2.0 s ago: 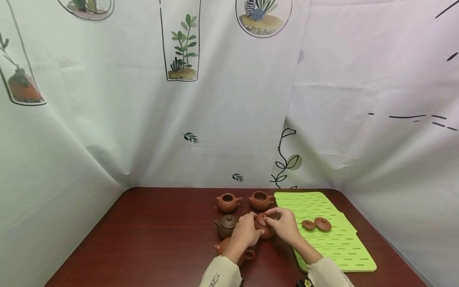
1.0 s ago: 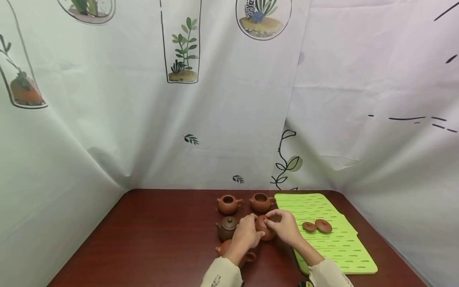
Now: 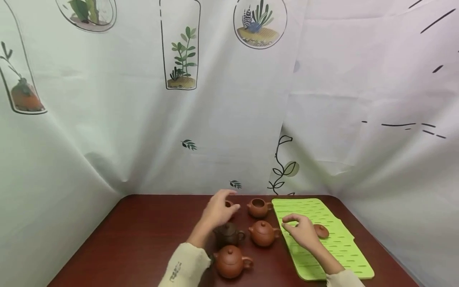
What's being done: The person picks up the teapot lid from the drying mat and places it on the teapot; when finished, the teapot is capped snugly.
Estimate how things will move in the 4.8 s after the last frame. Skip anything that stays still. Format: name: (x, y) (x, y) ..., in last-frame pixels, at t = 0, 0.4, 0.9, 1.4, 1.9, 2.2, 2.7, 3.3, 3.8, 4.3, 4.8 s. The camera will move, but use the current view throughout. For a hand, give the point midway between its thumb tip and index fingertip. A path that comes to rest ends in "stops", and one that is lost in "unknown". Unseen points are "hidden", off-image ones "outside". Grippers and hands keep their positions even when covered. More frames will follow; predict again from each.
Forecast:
small reddish-brown clay teapot lid: (305, 231) (305, 231) (305, 231) (304, 230) (304, 230) (303, 230) (297, 228) (285, 225) (275, 217) (261, 212) (251, 207)
left hand: (236, 202) (216, 207) (214, 210) (215, 210) stops
right hand: (281, 226) (299, 226) (304, 228) (305, 231) (304, 231) (302, 232) (296, 230) (284, 225) (274, 219) (261, 214) (250, 209)

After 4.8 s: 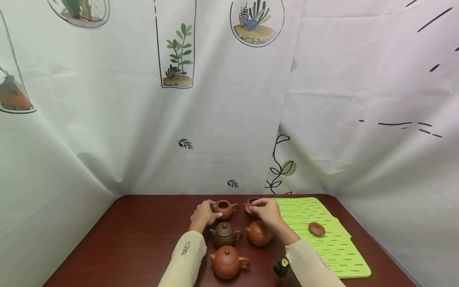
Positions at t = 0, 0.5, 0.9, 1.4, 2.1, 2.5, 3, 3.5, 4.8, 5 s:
small reddish-brown clay teapot lid: (249, 207) (245, 203) (241, 201) (232, 201) (225, 202) stops
left hand: (214, 211) (214, 211) (215, 211) (214, 211) (215, 211) (214, 211) (214, 211) (215, 212) (220, 203) (227, 202)
right hand: (248, 209) (243, 204) (239, 203) (230, 202) (223, 203) (220, 203) (219, 205) (220, 206) (261, 205) (267, 206)

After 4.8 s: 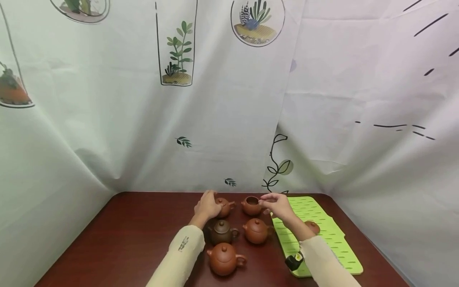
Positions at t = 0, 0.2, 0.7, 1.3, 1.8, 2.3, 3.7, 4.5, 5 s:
wide reddish-brown clay teapot lid: (313, 227) (313, 227) (313, 227) (313, 227) (313, 227) (312, 227) (293, 214) (270, 203) (258, 200)
left hand: (217, 201) (224, 200) (239, 200) (246, 200) (248, 202) (248, 202) stops
right hand: (258, 204) (264, 205) (284, 209) (307, 215) (315, 219) (313, 224) (292, 215) (268, 204) (257, 201)

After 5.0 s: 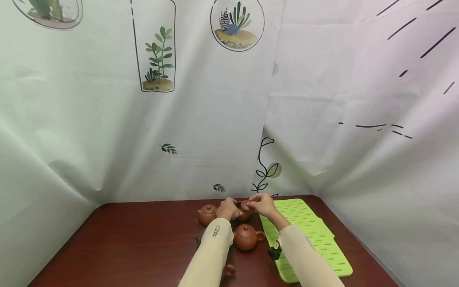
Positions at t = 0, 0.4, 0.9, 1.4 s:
left hand: (236, 211) (237, 211) (234, 210) (232, 188)
right hand: (246, 206) (242, 205) (238, 206) (238, 197)

